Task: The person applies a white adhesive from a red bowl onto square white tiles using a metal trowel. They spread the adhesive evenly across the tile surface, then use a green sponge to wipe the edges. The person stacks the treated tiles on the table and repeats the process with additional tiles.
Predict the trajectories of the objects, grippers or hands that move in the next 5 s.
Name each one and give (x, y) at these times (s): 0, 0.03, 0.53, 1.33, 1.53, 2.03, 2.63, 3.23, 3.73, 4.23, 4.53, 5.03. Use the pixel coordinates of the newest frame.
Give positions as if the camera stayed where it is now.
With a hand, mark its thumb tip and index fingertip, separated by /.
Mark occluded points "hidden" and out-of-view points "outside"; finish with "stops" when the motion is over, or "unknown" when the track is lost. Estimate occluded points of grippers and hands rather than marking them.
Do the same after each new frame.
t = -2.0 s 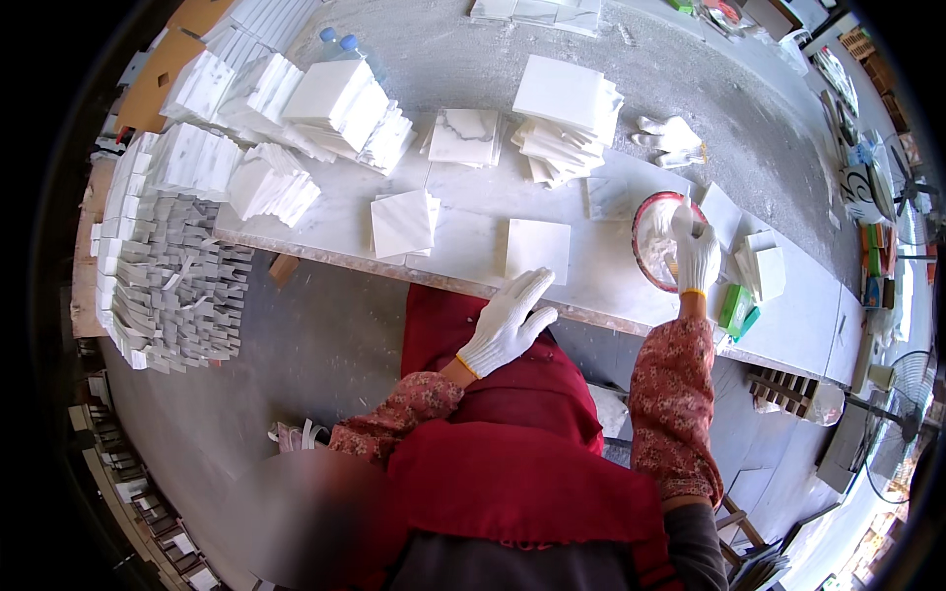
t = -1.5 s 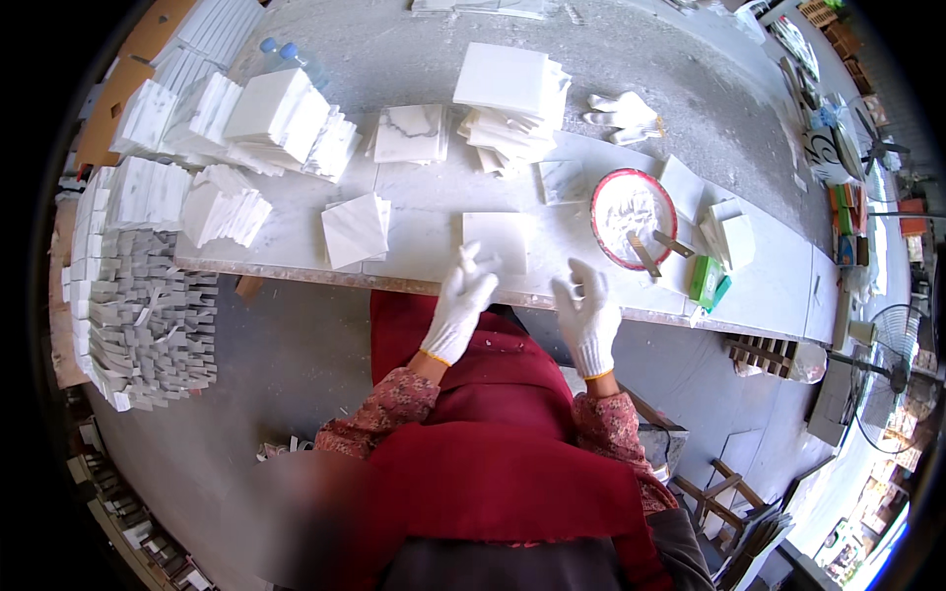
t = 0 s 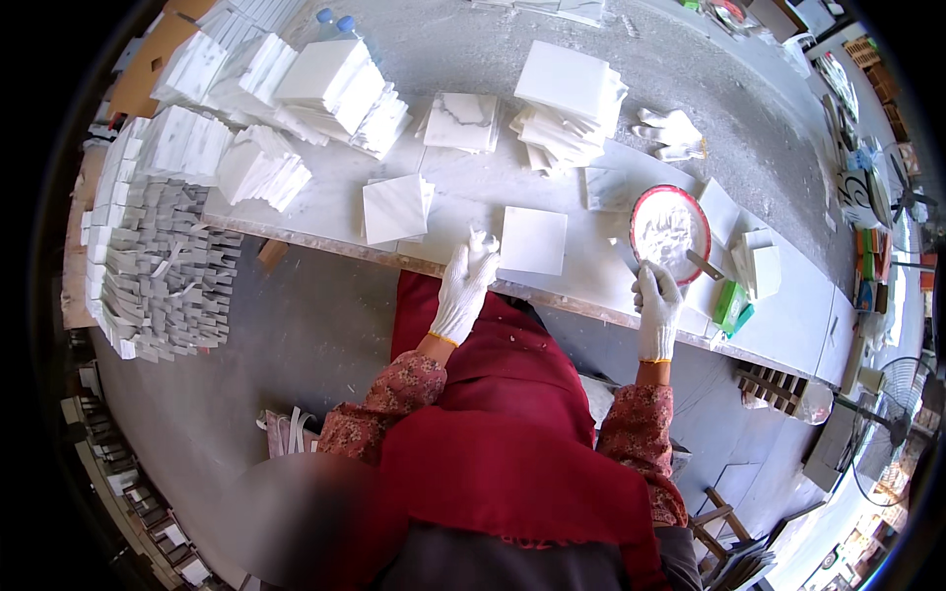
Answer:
flat metal scraper blade: (630, 260) (619, 256) (550, 236) (529, 216) (559, 229) (599, 282) (595, 287) (598, 295) (574, 297) stops
small white glue bottle: (477, 242) (478, 243) (458, 241) (499, 231) (499, 232) (499, 230) (493, 225) hidden hidden (495, 235) (489, 242) (505, 231)
left hand: (493, 260)/(486, 240) (494, 258)/(488, 240) (479, 250)/(471, 232) (500, 248)/(497, 221) (504, 249)/(503, 223) (503, 246)/(505, 224) (503, 242)/(502, 212) (490, 227)/(475, 205) (488, 240)/(479, 214) (494, 250)/(489, 226) (495, 258)/(490, 232) (501, 251)/(500, 230)
right hand: (647, 269)/(639, 268) (638, 267)/(630, 266) (568, 241)/(569, 234) (552, 221)/(562, 220) (580, 232)/(579, 236) (621, 290)/(616, 295) (618, 297)/(611, 301) (605, 305)/(601, 309) (581, 303)/(577, 308) (588, 316)/(584, 324) stops

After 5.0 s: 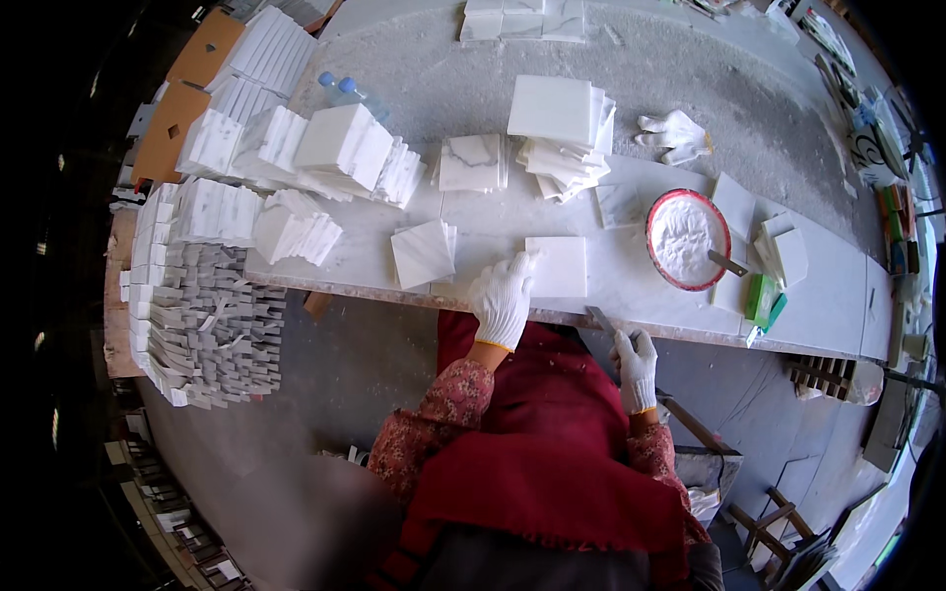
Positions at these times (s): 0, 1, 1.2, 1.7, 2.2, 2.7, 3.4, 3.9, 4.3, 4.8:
plain white square tile: (557, 266) (557, 266) (557, 266) (557, 266) (557, 266) (547, 264) (551, 257) (665, 238) (668, 232) (606, 255)
flat metal scraper blade: (602, 322) (604, 321) (607, 323) (639, 322) (586, 285) (542, 292) (628, 281) (691, 274) (721, 253) (685, 268)
small white glue bottle: (526, 262) (527, 262) (529, 254) (661, 214) (666, 203) stops
left hand: (528, 281)/(523, 261) (525, 281)/(521, 259) (536, 274)/(528, 249) (684, 232)/(669, 212) (530, 282)/(507, 260) (520, 267)/(506, 268) (526, 252)/(527, 251) (650, 234)/(646, 220) (668, 225)/(662, 218) (588, 233)/(587, 233)
right hand: (621, 332)/(619, 342) (622, 332)/(619, 340) (625, 333)/(622, 339) (641, 341)/(637, 335) (592, 308)/(597, 306) (553, 312)/(556, 312) (629, 302)/(622, 303) (706, 274)/(700, 273) (726, 271)/(732, 254) (689, 297)/(686, 289)

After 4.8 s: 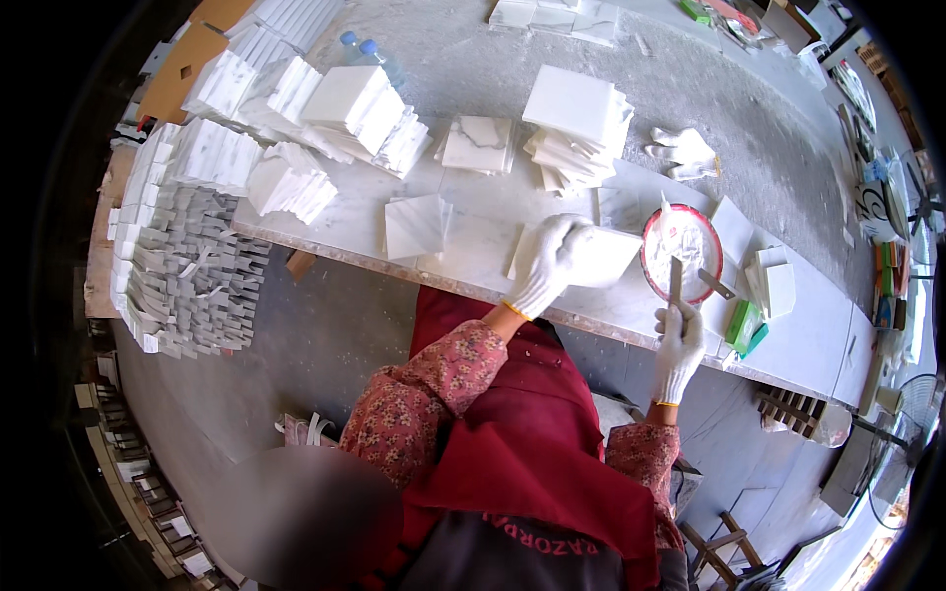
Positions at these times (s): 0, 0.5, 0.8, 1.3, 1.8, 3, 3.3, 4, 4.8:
plain white square tile: (599, 256) (551, 264) (553, 270) (555, 271) (549, 265) (569, 274) (585, 274) (589, 91) (581, 101)
white tile with gray specks: (523, 259) (523, 259) (523, 259) (523, 259) (523, 259) (523, 259) (523, 259) (523, 259) (546, 263)
flat metal scraper blade: (676, 281) (575, 248) (567, 248) (567, 257) (633, 272) (675, 286) stops
left hand: (584, 231)/(582, 230) (545, 215)/(540, 217) (548, 221)/(545, 223) (548, 217)/(547, 222) (547, 217)/(545, 220) (485, 222)/(530, 240) (512, 225)/(541, 246) (573, 73)/(569, 82) (572, 325)/(581, 285)
right hand: (674, 310)/(672, 302) (591, 270)/(592, 258) (582, 274)/(578, 253) (580, 281)/(577, 263) (634, 296)/(639, 283) (598, 299)/(594, 266) (632, 293)/(620, 267) (628, 310)/(601, 294) (605, 328)/(592, 317)

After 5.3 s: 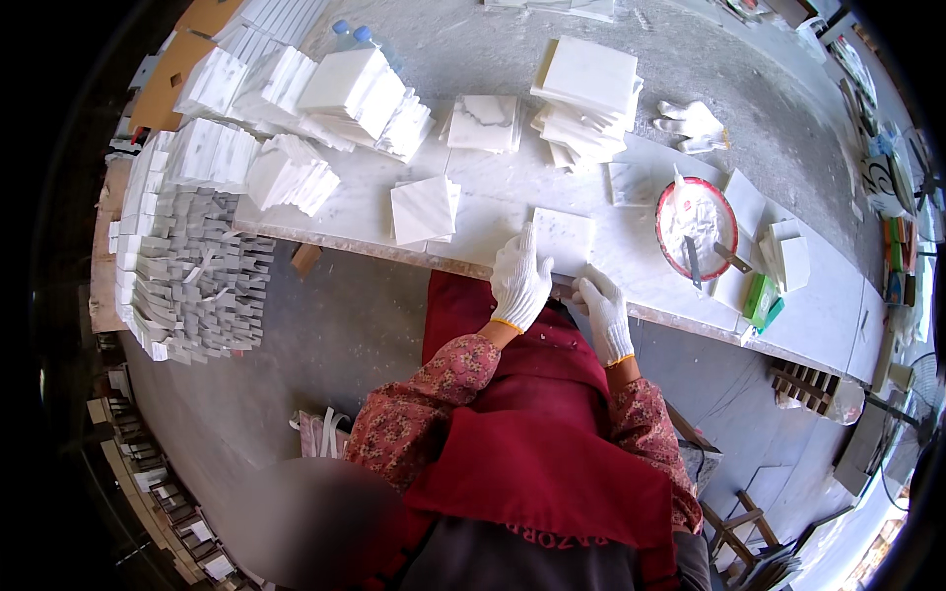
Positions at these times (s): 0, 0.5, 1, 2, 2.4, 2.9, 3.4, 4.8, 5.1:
white tile with gray specks: (562, 242) (570, 235) (588, 262) (591, 290) (591, 284) (588, 277) (594, 278) (592, 73) (592, 73)
left hand: (545, 259)/(524, 223) (545, 243)/(538, 219) (556, 269)/(558, 235) (554, 219)/(570, 243) (551, 215)/(571, 230) (546, 216)/(563, 225) (551, 218)/(567, 222) (521, 35)/(526, 41) (524, 35)/(545, 51)
right hand: (583, 283)/(575, 272) (615, 260)/(604, 248) (628, 273)/(611, 261) (653, 311)/(612, 287) (667, 308)/(616, 279) (664, 301)/(610, 276) (655, 301)/(612, 275) (665, 187)/(652, 170) (649, 98)/(644, 97)

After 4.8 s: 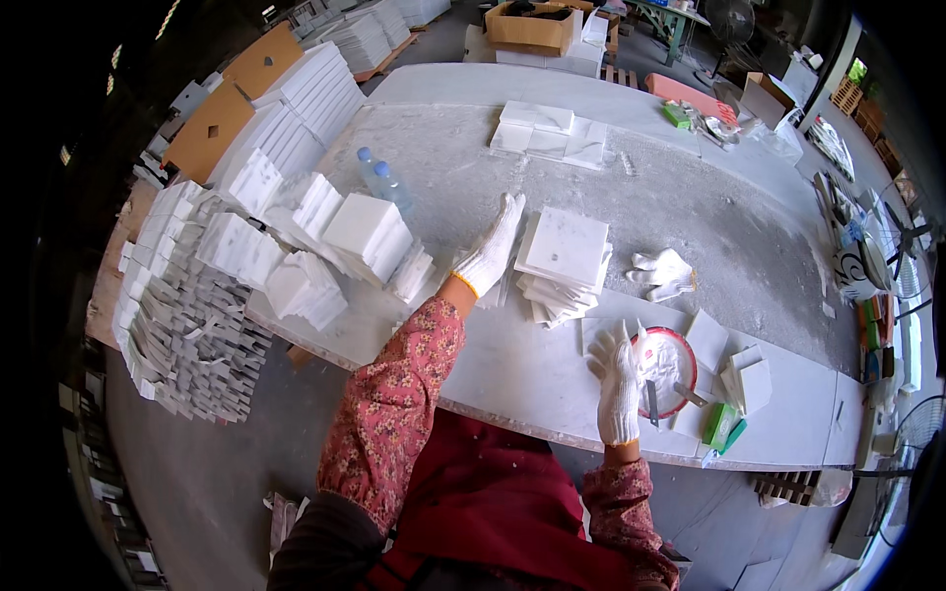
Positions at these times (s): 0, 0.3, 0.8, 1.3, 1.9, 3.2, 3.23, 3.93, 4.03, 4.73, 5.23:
white tile with gray specks: (565, 247) (565, 247) (560, 247) (567, 233) (523, 276) (471, 407) (467, 405) (501, 360) (508, 363) (429, 413) (428, 432)
green sponge block: (718, 426) (718, 426) (718, 426) (718, 426) (718, 426) (727, 420) (725, 418) (672, 408) (606, 404) (479, 447) (486, 405)
left hand: (510, 202)/(516, 201) (513, 200)/(532, 209) (542, 229)/(543, 221) (554, 237)/(541, 209) (549, 250)/(523, 212) (459, 401)/(476, 389) (459, 399)/(474, 387) (490, 375)/(498, 369) (498, 380)/(507, 373) (458, 405)/(467, 395) (452, 394)/(470, 383)
right hand: (622, 345)/(615, 325) (617, 258)/(615, 252) (594, 254)/(608, 245) (588, 282)/(607, 255) (601, 287)/(595, 275) (714, 421)/(743, 418) (714, 418)/(743, 415) (669, 420)/(703, 399) (607, 417)/(646, 386) (483, 440)/(502, 411) (468, 411)/(493, 378)

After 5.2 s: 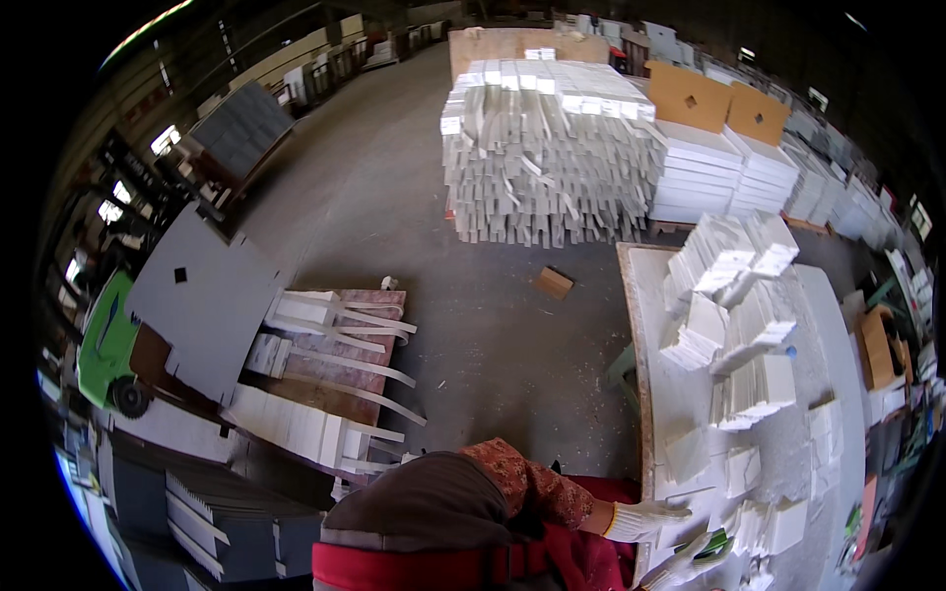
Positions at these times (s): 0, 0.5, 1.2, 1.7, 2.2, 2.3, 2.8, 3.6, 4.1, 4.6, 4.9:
white tile with gray specks: (687, 520) (683, 474) (702, 487) (708, 490) (701, 514) (698, 514) (685, 506) (695, 493) hidden hidden hidden
green sponge block: (712, 544) (667, 502) (709, 518) (700, 525) (731, 537) (716, 530) (708, 537) (690, 533) (697, 587) (680, 569) (684, 572)
left hand: (687, 507)/(690, 512) (687, 469)/(693, 471) (699, 485)/(702, 489) (708, 491)/(709, 497) (702, 505)/(707, 506) (700, 499)/(705, 501) (681, 506)/(686, 505) (686, 497)/(686, 506) unknown
right hand: (700, 533)/(716, 533) (677, 492)/(707, 485) (703, 510)/(725, 508) (702, 516)/(731, 516) (716, 528)/(740, 529) (699, 525)/(724, 526) (691, 528)/(720, 531) (679, 526)/(705, 529) (689, 567)/(707, 580) (671, 561)/(695, 572) (673, 566)/(694, 578)

